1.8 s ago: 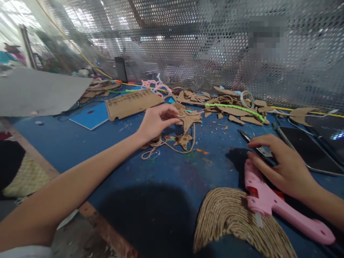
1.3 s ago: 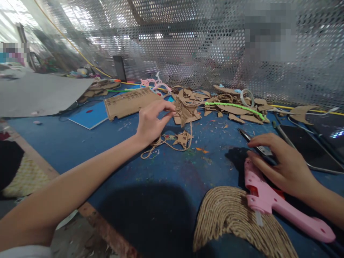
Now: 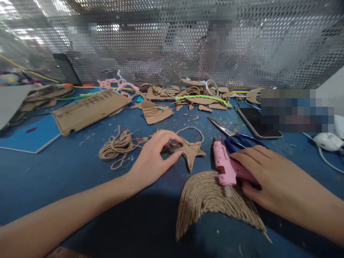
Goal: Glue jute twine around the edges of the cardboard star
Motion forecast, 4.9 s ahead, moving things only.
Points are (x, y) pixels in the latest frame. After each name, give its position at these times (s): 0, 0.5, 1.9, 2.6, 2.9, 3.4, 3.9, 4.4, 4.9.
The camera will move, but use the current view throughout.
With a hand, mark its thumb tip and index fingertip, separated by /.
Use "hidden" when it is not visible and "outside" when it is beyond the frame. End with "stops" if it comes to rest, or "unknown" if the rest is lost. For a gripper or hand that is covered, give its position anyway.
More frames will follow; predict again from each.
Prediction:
large twine-edged cardboard star: (191, 152) (209, 167) stops
pink hot glue gun: (230, 167) (261, 158) (296, 150) (279, 161) (272, 156) (277, 173) (282, 188) (280, 186) (287, 163)
twine-covered crescent moon: (212, 193) (219, 196) (143, 113) stops
left hand: (179, 148)/(180, 144) (199, 224)/(212, 186) (198, 154)/(215, 150) (193, 163)/(198, 162) (190, 165)/(197, 162) (190, 150)/(196, 152) (205, 148)/(214, 149) (210, 134)/(208, 139) (204, 117)/(201, 120)
right hand: (243, 176)/(230, 165) (258, 177)/(255, 170) (278, 153)/(280, 161) (261, 168)/(263, 180) (254, 165)/(259, 181) unknown

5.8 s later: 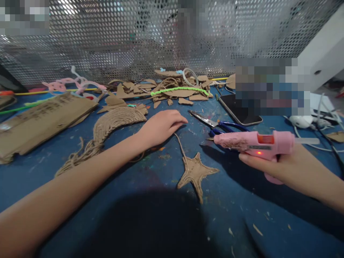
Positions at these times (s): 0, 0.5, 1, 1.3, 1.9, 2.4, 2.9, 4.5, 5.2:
large twine-edged cardboard star: (196, 171) (196, 171) (196, 171) (196, 171) (196, 171) (196, 171) (196, 171) (193, 178) (192, 189)
pink hot glue gun: (259, 145) (214, 111) (225, 141) (232, 160) (228, 185) (228, 185) (228, 185) (247, 186) (255, 195)
black tablet with pink label: hidden (266, 96) (264, 96) (263, 96) (263, 96) (251, 97) (256, 107) (286, 131) (286, 131)
left hand: (183, 123)/(188, 125) (175, 124)/(176, 126) (173, 124)/(175, 125) (173, 122)/(172, 123) (173, 122)/(171, 123) (171, 122)/(172, 125) (173, 122)/(172, 124) (178, 177)/(176, 173) (177, 189)/(176, 185)
right hand: (237, 157)/(233, 152) (208, 124)/(224, 126) unknown

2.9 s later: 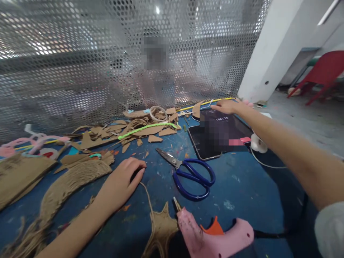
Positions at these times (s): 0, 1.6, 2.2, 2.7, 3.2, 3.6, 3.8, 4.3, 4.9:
large twine-edged cardboard star: (162, 227) (164, 247) outside outside stops
pink hot glue gun: (209, 240) (224, 238) (232, 251) (216, 235) (227, 240) (221, 238) (235, 245) (239, 232) (243, 249)
black tablet with pink label: (226, 128) (247, 161) stops
left hand: (145, 170)/(146, 170) (148, 251)/(147, 244) outside outside outside outside outside outside outside
right hand: (210, 106)/(216, 110) (241, 256)/(209, 242) outside outside/(222, 257) outside outside outside outside outside

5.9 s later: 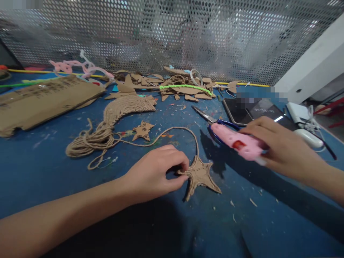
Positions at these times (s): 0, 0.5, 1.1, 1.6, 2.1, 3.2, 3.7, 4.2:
large twine-edged cardboard star: (199, 174) (188, 218) (200, 224) (226, 236) (234, 222) (234, 224) (234, 222) (232, 221)
pink hot glue gun: (238, 143) (216, 139) stops
bundle of jute twine: (91, 140) (91, 140) (91, 145) (93, 146) (98, 149) (103, 153) stops
left hand: (183, 174)/(184, 173) (172, 207)/(173, 212) (178, 227)/(183, 231) (207, 250)/(214, 247) (221, 254)/(217, 236) (219, 224)/(217, 217) (217, 227)/(219, 221) (221, 231)/(222, 225)
right hand: (244, 150)/(237, 137) (203, 175)/(192, 177) (205, 179)/(203, 185) (209, 181)/(208, 187) (222, 193)/(213, 194) (229, 217)/(221, 218) (234, 221)/(222, 219) (235, 210)/(232, 215)

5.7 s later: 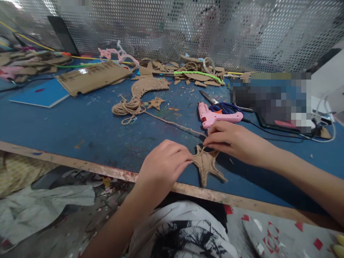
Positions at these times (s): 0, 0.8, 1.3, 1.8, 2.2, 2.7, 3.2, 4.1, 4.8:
large twine-edged cardboard star: (206, 163) (193, 164) (194, 167) (193, 168) (194, 168) (196, 171) (196, 170) (203, 172) (203, 176)
left hand: (190, 159)/(193, 160) (208, 179)/(182, 135) (191, 160)/(193, 151) (187, 154)/(190, 157) (186, 155)/(190, 157) (193, 171)/(194, 163) (193, 170)/(194, 162) (183, 163)/(187, 151) (192, 169)/(193, 166)
right hand: (208, 145)/(204, 149) (206, 154)/(203, 157) (207, 153)/(206, 156) (201, 149)/(200, 151) (198, 148)/(199, 151) (198, 148)/(197, 152) (203, 148)/(200, 149) (204, 157)/(201, 161) (201, 164)/(198, 170)

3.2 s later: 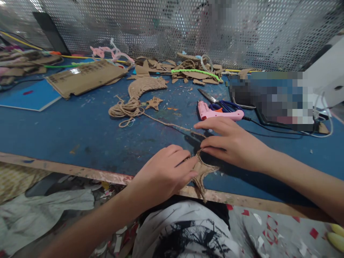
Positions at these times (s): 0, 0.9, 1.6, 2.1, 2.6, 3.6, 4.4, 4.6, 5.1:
large twine-edged cardboard star: (199, 171) (206, 173) (207, 177) (208, 178) (207, 175) (200, 172) (201, 170) (200, 170) (203, 174)
bundle of jute twine: (125, 110) (131, 113) stops
left hand: (197, 172)/(197, 163) (186, 164)/(190, 152) (196, 170)/(196, 168) (190, 175)/(196, 171) (191, 174)/(194, 174) (192, 162)/(192, 163) (188, 161)/(191, 165) (192, 156)/(192, 164) (208, 154)/(209, 152)
right hand: (205, 148)/(203, 149) (207, 157)/(203, 161) (204, 165)/(201, 171) (206, 166)/(203, 175) (207, 163)/(203, 169) (201, 160)/(198, 164) (227, 117)/(223, 118) (225, 119)/(220, 115) (224, 121)/(220, 112)

